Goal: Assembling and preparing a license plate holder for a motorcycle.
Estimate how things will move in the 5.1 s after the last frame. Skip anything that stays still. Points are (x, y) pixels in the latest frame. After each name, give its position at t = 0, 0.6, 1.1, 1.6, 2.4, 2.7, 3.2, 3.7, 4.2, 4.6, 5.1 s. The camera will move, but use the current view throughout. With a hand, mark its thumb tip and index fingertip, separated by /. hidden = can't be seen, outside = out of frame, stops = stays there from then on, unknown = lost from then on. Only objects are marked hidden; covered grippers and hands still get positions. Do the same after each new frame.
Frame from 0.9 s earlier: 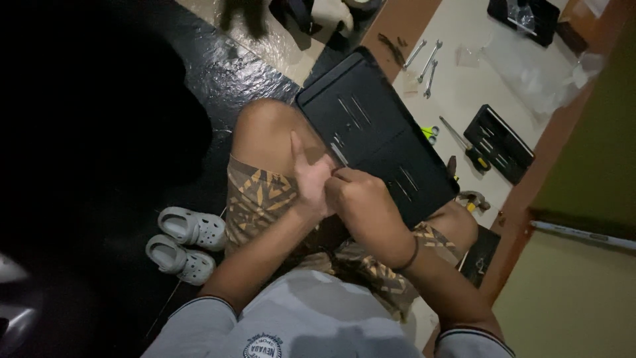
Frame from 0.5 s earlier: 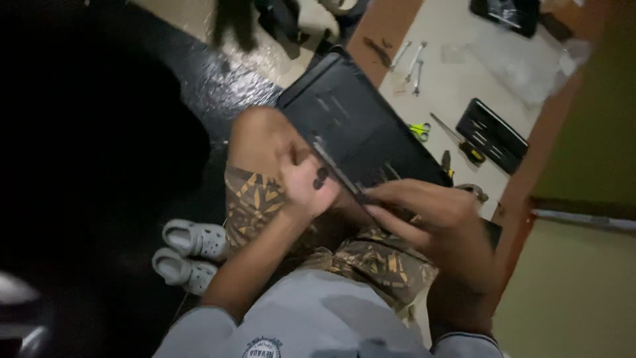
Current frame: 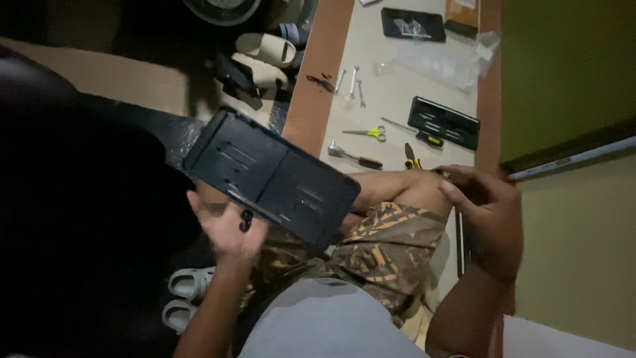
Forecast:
black license plate holder: (271, 179) (293, 218) (277, 213) (275, 211) (160, 131) (141, 55) outside hidden hidden hidden hidden
ratchet socket wrench: (354, 157) (354, 157) (354, 157) (352, 157) (154, 60) outside outside hidden hidden hidden hidden
small black bolts: (245, 220) (261, 257) (252, 256) (252, 251) (137, 178) (96, 90) outside hidden hidden hidden hidden
left hand: (189, 197)/(251, 169) (215, 232)/(267, 208) (204, 235)/(244, 210) (206, 229)/(241, 202) (87, 163)/(134, 132) (58, 72)/(108, 53) outside unknown
right hand: (442, 186)/(444, 172) (347, 207)/(339, 180) (360, 151)/(361, 137) (350, 162)/(354, 165) (170, 93)/(175, 98) (164, 32)/(183, 32) outside unknown

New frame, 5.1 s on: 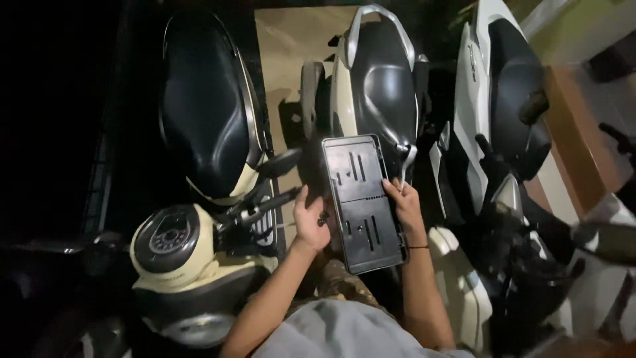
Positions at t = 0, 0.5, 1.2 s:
black license plate holder: (364, 202) (360, 121) (396, 102)
ratchet socket wrench: (404, 174) (383, 87) (430, 80)
small black bolts: (322, 219) (333, 143) (362, 96)
left hand: (305, 189)/(331, 189) (309, 118)/(338, 108) (342, 73)/(371, 70)
right hand: (385, 184)/(399, 195) (372, 102)/(384, 106) (415, 92)/(424, 99)

